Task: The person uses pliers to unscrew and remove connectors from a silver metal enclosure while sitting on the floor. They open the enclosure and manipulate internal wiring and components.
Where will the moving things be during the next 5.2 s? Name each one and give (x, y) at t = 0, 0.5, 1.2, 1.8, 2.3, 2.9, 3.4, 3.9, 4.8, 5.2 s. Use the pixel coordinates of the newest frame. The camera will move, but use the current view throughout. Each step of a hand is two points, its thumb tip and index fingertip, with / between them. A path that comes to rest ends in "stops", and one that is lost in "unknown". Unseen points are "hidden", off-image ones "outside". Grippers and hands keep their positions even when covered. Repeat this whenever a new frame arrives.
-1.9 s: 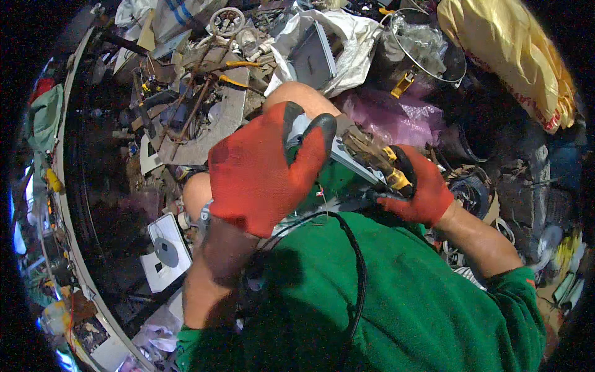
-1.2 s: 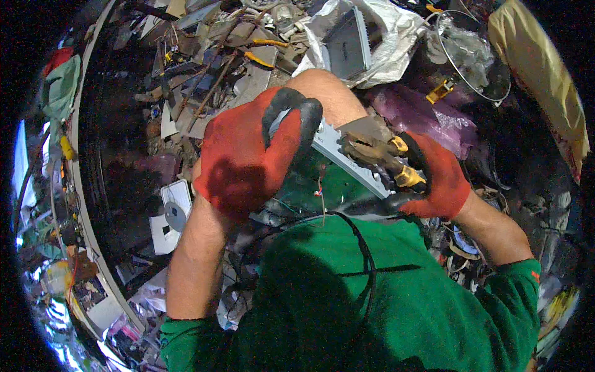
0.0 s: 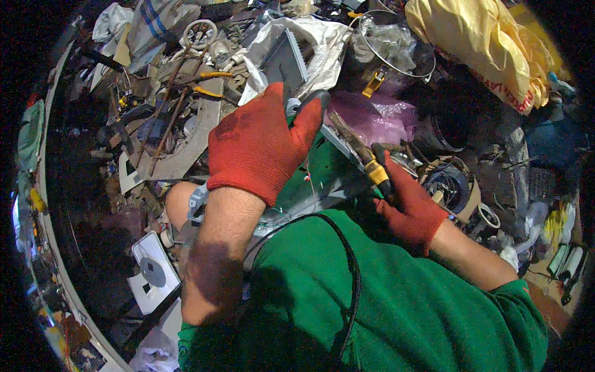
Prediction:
silver metal enclosure: (311, 175) (309, 179) (307, 176) (317, 161) (293, 179) (282, 192) (283, 173) (278, 169) (269, 179) (257, 184)
yellow and black handled pliers: (365, 158) (375, 157) (372, 156) (362, 169) (353, 170) (398, 132) (362, 197) (357, 193) (362, 103) (337, 73)
left hand: (316, 108)/(276, 105) (325, 115)/(279, 112) (309, 111)/(276, 117) (307, 122)/(286, 104) (238, 211)/(210, 157) (229, 222)/(216, 170) (262, 215)/(219, 147) (252, 214)/(228, 136) (257, 86)/(290, 70) (290, 109)/(315, 67)
right hand: (381, 202)/(384, 152) (364, 197)/(385, 153) (364, 197)/(380, 145) (369, 206)/(378, 151) (391, 198)/(387, 132) (419, 185)/(410, 133) (406, 229)/(380, 200) (417, 229)/(376, 192) (448, 124)/(392, 59) (438, 109)/(376, 43)

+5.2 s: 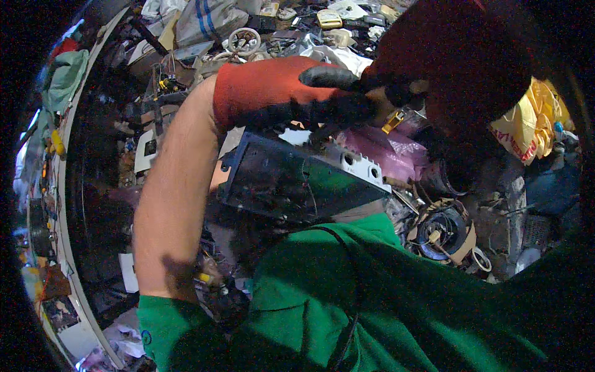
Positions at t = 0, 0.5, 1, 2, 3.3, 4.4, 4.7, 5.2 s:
silver metal enclosure: (299, 175) (302, 175) (303, 178) (312, 171) (296, 184) (282, 193) (286, 195) (271, 195)
yellow and black handled pliers: (374, 107) (358, 79) (401, 137) (378, 152) (356, 156) (352, 145) (358, 158) (337, 168)
left hand: (341, 124)/(359, 99) (330, 123)/(350, 105) (356, 159)/(372, 124) (256, 114)/(258, 114) (271, 109)/(278, 119) (257, 103)/(271, 91) (253, 115)/(264, 99) (229, 122)/(260, 96)
right hand: (440, 143)/(405, 90) (441, 85)/(413, 49) (500, 176)/(458, 97) (412, 201)/(384, 167) (415, 190)/(382, 165) (415, 178)/(387, 149) (397, 206)/(380, 176) (375, 218)/(360, 184)

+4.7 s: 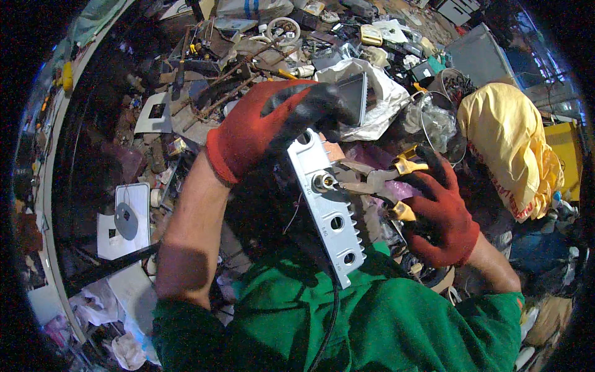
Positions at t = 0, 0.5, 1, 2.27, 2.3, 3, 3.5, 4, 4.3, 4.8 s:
silver metal enclosure: (320, 206) (324, 209) (317, 208) (311, 221) (311, 220) (316, 220) (327, 217) (329, 215) (324, 220) (315, 228)
yellow and black handled pliers: (390, 186) (369, 190) (363, 193) (346, 198) (343, 199) (350, 198) (361, 191) (360, 188) (355, 188) (338, 172)
left hand: (312, 114)/(321, 100) (315, 118)/(329, 98) (310, 136)/(309, 81) (301, 219)/(302, 170) (301, 219)/(303, 172) (300, 213)/(317, 169) (321, 210)/(334, 167) (324, 211)/(328, 169) (319, 219)/(322, 179) (314, 223)/(308, 191)
right hand: (415, 240)/(407, 208) (393, 247)/(388, 212) (394, 254)/(384, 216) (385, 243)/(375, 219) (383, 243)/(373, 219) (372, 234)/(398, 174) (368, 212)/(391, 162) (375, 203)/(386, 153) (380, 197)/(379, 145) (364, 147)/(337, 114)

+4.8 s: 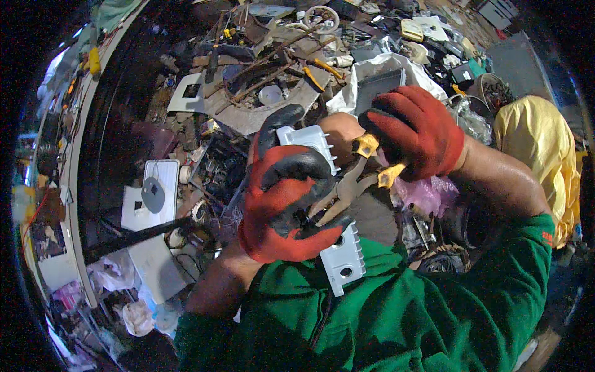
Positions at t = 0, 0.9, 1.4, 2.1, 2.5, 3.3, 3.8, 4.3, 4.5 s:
silver metal enclosure: (333, 228) (328, 213) (324, 221) (328, 216) (325, 218) (342, 196) (376, 204) (373, 199) (370, 201)
yellow and black handled pliers: (364, 172) (374, 186) (364, 203) (373, 212) (372, 196) (395, 217) (420, 234) (410, 227) (405, 228)
left hand: (333, 222)/(329, 191) (327, 213)/(332, 170) (317, 221)/(330, 177) (313, 212)/(330, 160) (314, 219)/(329, 169) (316, 154)/(336, 112) (345, 174)/(353, 136) (341, 183)/(347, 139) (335, 187)/(342, 144)
right hand: (394, 149)/(368, 113) (403, 213)/(403, 195) (390, 239)/(378, 215) (397, 279)/(384, 236) (417, 248)/(394, 216) (400, 290)/(403, 238) (417, 293)/(429, 251) (407, 289)/(421, 246) (403, 290)/(409, 249)

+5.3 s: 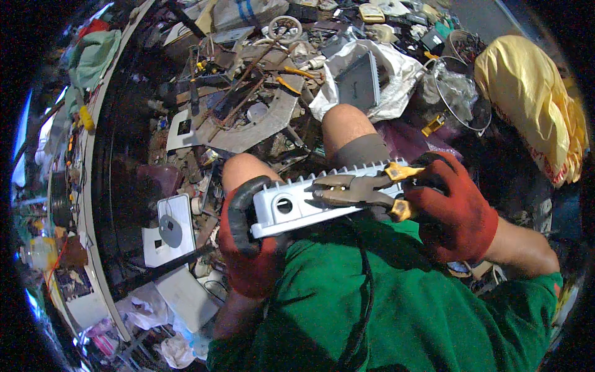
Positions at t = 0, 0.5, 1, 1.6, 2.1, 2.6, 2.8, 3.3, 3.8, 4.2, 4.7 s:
silver metal enclosure: (325, 203) (328, 177) (324, 182) (289, 179) (278, 188) (280, 183) (292, 175) (290, 185) (293, 181) (288, 189) (286, 193)
yellow and black handled pliers: (379, 190) (390, 161) (391, 151) (332, 99) (341, 90) (336, 91) (340, 96) (325, 100) (322, 90) (343, 87) (343, 92)
left hand: (280, 224)/(258, 185) (312, 202)/(273, 153) (293, 177)/(296, 136) (238, 144)/(235, 117) (236, 193)/(230, 139) (237, 186)/(230, 140) (242, 178)/(236, 137) (249, 174)/(236, 139) (250, 171)/(235, 135) (249, 192)/(238, 143) (253, 203)/(235, 151)
right hand: (428, 239)/(412, 199) (411, 201)/(419, 135) (407, 190)/(412, 129) (362, 140)/(354, 88) (390, 110)/(341, 53) (379, 104)/(328, 55) (391, 104)/(341, 61) (368, 131)/(332, 74) (365, 124)/(357, 67) (383, 108)/(342, 63) (375, 104)/(346, 67)

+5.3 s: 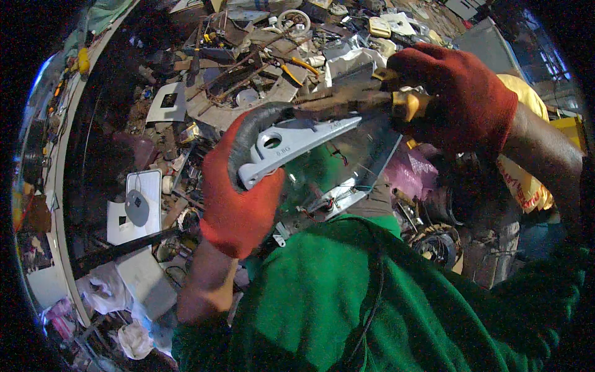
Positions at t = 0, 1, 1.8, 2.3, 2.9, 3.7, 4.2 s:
silver metal enclosure: (325, 167) (322, 162) (329, 168) (319, 177) (305, 168) (302, 157) (299, 162)
yellow and black handled pliers: (383, 96) (364, 86) (389, 126) (450, 97) (385, 135) (392, 210) (392, 180)
left hand: (275, 167)/(276, 112) (251, 154)/(250, 100) (283, 173)/(284, 110) (259, 192)/(268, 135) (239, 167)/(261, 129) (254, 159)/(241, 121) (256, 164)/(233, 117)
right hand: (403, 119)/(401, 74) (412, 115)/(374, 64) (453, 159)/(418, 96) (474, 150)/(465, 111) (400, 178)/(390, 137) (423, 273)/(390, 222) (416, 240)/(400, 186)

